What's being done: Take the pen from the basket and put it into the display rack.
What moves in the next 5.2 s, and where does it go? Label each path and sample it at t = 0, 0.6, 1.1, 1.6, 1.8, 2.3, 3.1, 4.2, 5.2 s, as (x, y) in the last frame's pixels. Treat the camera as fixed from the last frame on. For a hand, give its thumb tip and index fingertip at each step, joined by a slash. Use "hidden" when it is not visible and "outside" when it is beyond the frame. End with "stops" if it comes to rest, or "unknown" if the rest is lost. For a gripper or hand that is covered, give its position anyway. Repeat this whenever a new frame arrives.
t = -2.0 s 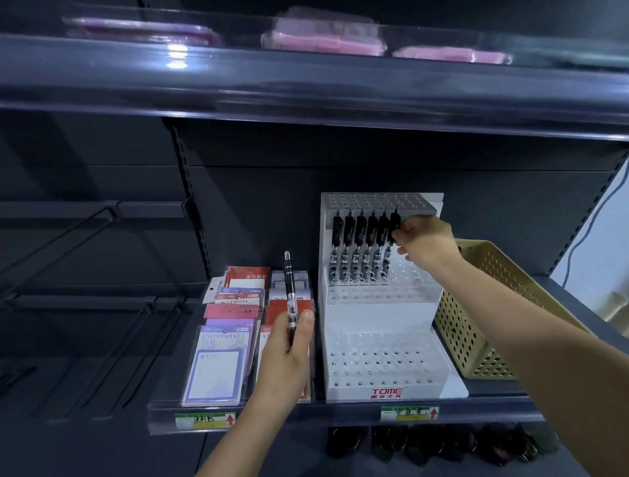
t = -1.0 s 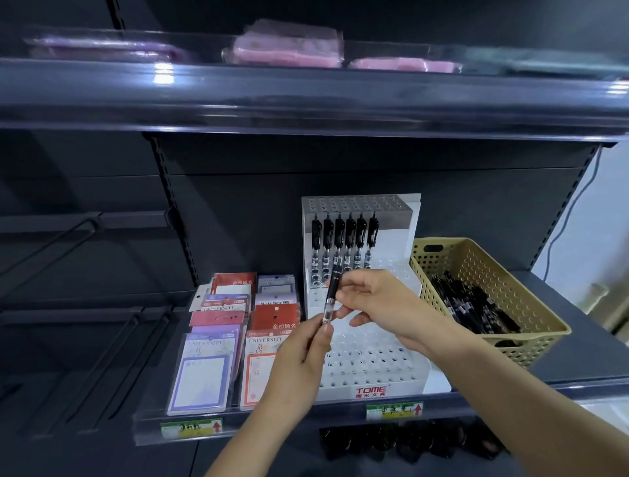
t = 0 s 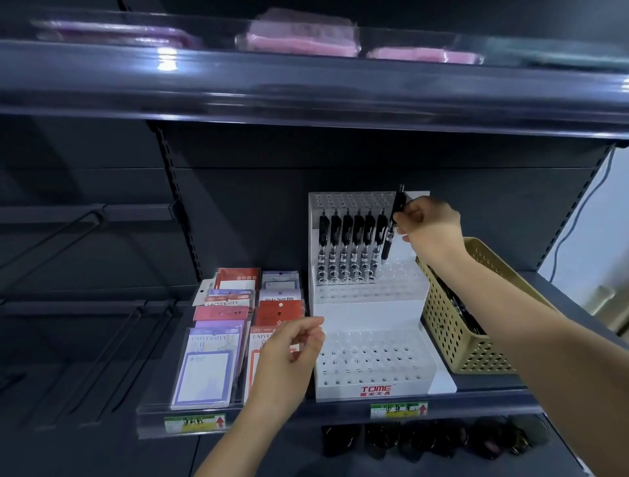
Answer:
black retractable pen: (393, 223) (390, 241) stops
black retractable pen: hidden hidden hidden hidden hidden hidden (529, 261) (426, 282) (395, 282)
black retractable pen: hidden hidden hidden hidden hidden hidden (523, 274) (433, 292) (437, 272)
black retractable pen: hidden hidden hidden hidden hidden hidden (467, 321) (358, 297) (345, 298)
left hand: (321, 332)/(328, 320) (327, 332)/(336, 323) (414, 345)/(428, 336) (495, 323)/(478, 309) (486, 322)/(469, 298) (479, 324)/(473, 323) (479, 319)/(455, 294) (358, 325)/(364, 316) (357, 309)/(358, 324)
right hand: (398, 211)/(400, 216) (396, 237)/(398, 241) (495, 331)/(497, 339) (520, 345)/(506, 344) (506, 301)/(508, 303) (469, 319)/(482, 320) (511, 258)/(508, 253) (414, 275)/(406, 273) (402, 263)/(403, 267)

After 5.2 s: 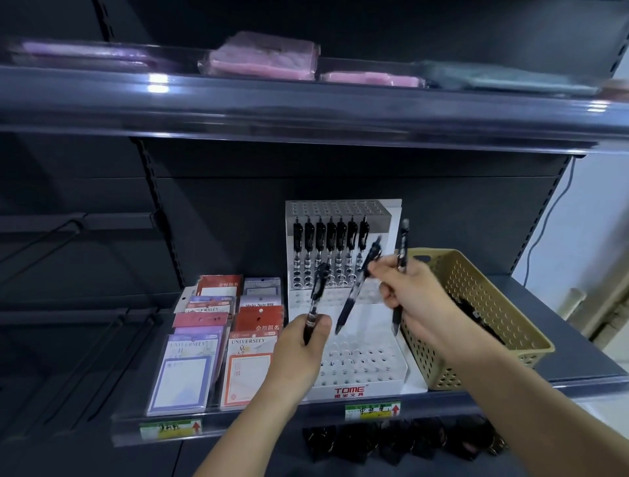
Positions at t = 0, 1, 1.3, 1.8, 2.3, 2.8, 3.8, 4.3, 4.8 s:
black retractable pen: (358, 285) (371, 245) stops
black retractable pen: (401, 275) (389, 226) (394, 225) (409, 264) (366, 288) (355, 293) (385, 239) (382, 245) (382, 245)
black retractable pen: (316, 302) (298, 292) (303, 288) (314, 293) (339, 311) (324, 312) (302, 300) (297, 291) (302, 304)
left hand: (326, 312)/(328, 326) (293, 307)/(311, 305) (297, 308)/(315, 303) (306, 310)/(325, 310) (359, 323)/(362, 342) (352, 334)/(339, 342) (310, 309)/(321, 320) (294, 307)/(315, 311) (300, 326)/(313, 332)
right hand: (369, 267)/(370, 271) (375, 232)/(382, 239) (375, 229)/(383, 236) (407, 240)/(401, 248) (363, 280)/(358, 275) (359, 284)/(358, 283) (394, 235)/(390, 242) (390, 242)/(392, 234) (299, 298)/(306, 299)

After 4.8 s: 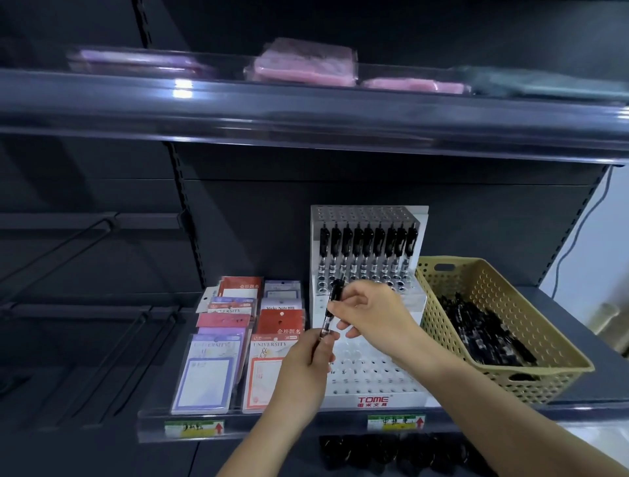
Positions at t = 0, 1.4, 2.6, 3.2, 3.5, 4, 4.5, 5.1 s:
black retractable pen: (330, 310) (328, 258) stops
left hand: (327, 332)/(340, 339) (296, 359)/(300, 350) (495, 373)/(489, 355) (467, 340)/(463, 354) (471, 340)/(458, 327) (470, 338)/(451, 322) (470, 338)/(449, 320) (509, 325)/(461, 274)
right hand: (328, 304)/(334, 305) (330, 243)/(338, 262) (546, 349)/(545, 365) (503, 319)/(506, 325) (478, 336)/(501, 339) (480, 343)/(482, 341) (481, 319)/(485, 326) (495, 268)/(492, 269)

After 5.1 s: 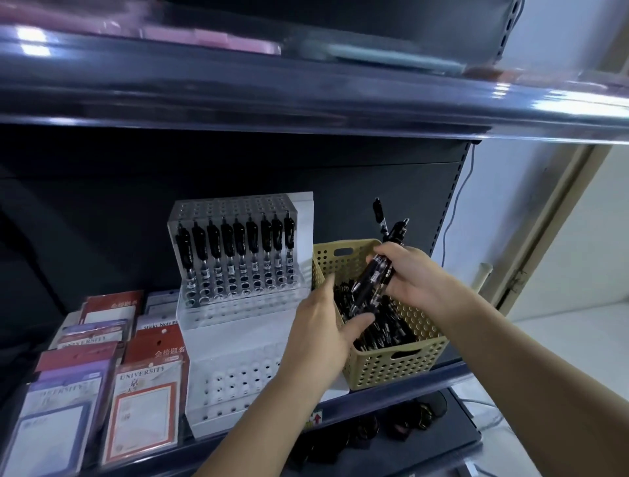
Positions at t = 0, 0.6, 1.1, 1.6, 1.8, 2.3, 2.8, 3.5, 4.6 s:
black retractable pen: (374, 277) (326, 272) (270, 285) (191, 300) (174, 311) (171, 340) (200, 254) (204, 254) (195, 263)
black retractable pen: (384, 234) (327, 222) (291, 247) (149, 270) (143, 274) (160, 298) (111, 307) (116, 308) (173, 325)
black retractable pen: (370, 280) (321, 275) (264, 292) (141, 316) (131, 322) (134, 339) (84, 349) (89, 345) (149, 353)
black retractable pen: (383, 266) (335, 258) (273, 277) (128, 300) (116, 306) (119, 325) (65, 337) (74, 335) (139, 344)
left hand: (377, 310)/(336, 262) (334, 313)/(309, 243) (258, 343)/(258, 309) (169, 303)/(179, 317) (171, 317)/(171, 319) (173, 348)/(166, 343) (116, 335)/(94, 381) (105, 341)/(117, 362) (173, 352)/(156, 390)
right hand: (371, 251)/(367, 253) (306, 257)/(300, 259) (247, 274)/(259, 286) (202, 324)/(205, 359) (178, 344)/(180, 376) (162, 327)/(177, 322) (210, 243)/(207, 239) (206, 239)/(211, 256) (172, 314)/(179, 323)

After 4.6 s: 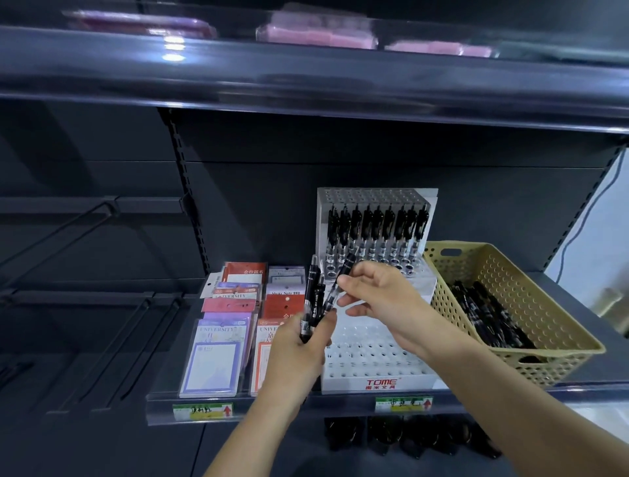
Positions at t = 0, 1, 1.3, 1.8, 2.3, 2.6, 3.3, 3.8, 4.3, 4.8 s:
black retractable pen: (336, 287) (358, 233) (355, 240) stops
black retractable pen: (317, 307) (292, 302) (286, 303) (318, 302) (363, 267) (388, 215) (370, 239) stops
black retractable pen: (310, 298) (283, 293) (278, 293) (306, 292) (302, 293) (300, 296) (299, 298) (306, 294) (327, 299) (350, 293)
left hand: (333, 310)/(325, 336) (293, 305)/(309, 306) (289, 301)/(303, 302) (323, 306)/(334, 310) (320, 304)/(330, 302) (316, 306)/(325, 306) (310, 311)/(321, 315) (300, 305)/(325, 304) (327, 310)/(342, 318) (347, 319)/(358, 321)
right hand: (336, 278)/(343, 286) (362, 216)/(365, 223) (357, 233)/(360, 243) (325, 287)/(325, 287) (376, 248)/(373, 251) (400, 198)/(398, 201) (369, 226)/(373, 234) (370, 231)/(373, 236) (328, 279)/(335, 282) (356, 278)/(355, 279)

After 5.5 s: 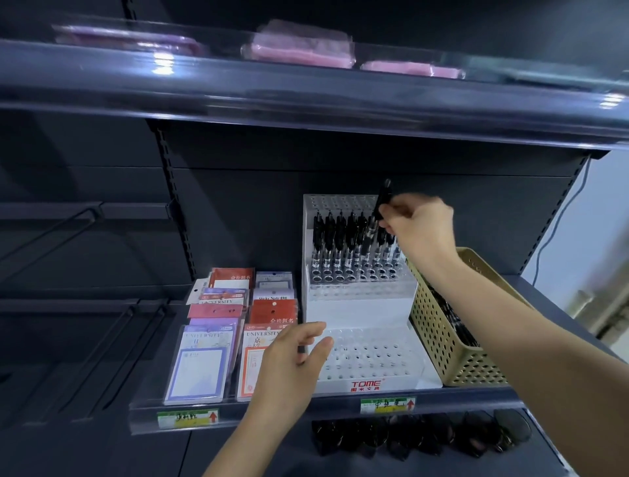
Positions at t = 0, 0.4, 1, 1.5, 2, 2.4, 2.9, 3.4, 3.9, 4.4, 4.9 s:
black retractable pen: (375, 218) (364, 224) (364, 246) stops
bunch of black pens: hidden hidden hidden hidden hidden hidden (477, 316) (473, 320) (495, 286) (501, 278) (414, 296)
yellow perforated plastic basket: (474, 319) (474, 319) (474, 319) (474, 319) (474, 319) (478, 314) (497, 304) (495, 304) (481, 310) (499, 311) (499, 311)
left hand: (329, 336)/(331, 322) (312, 338)/(316, 326) (317, 340)/(321, 330) (348, 342)/(352, 332) (465, 316)/(446, 308) (444, 323)/(437, 305) (461, 340)/(449, 306) (459, 340)/(441, 306) (450, 329)/(443, 309) (470, 281)/(456, 266) (428, 319)/(395, 284)
right hand: (386, 202)/(381, 205) (371, 205)/(369, 213) (368, 235)/(366, 246) (428, 268)/(421, 271) (515, 333)/(508, 341) (507, 331)/(501, 324) (467, 309)/(482, 309) (458, 322)/(479, 310) (491, 282)/(491, 280) (494, 262)/(495, 257) (400, 303)/(396, 298)

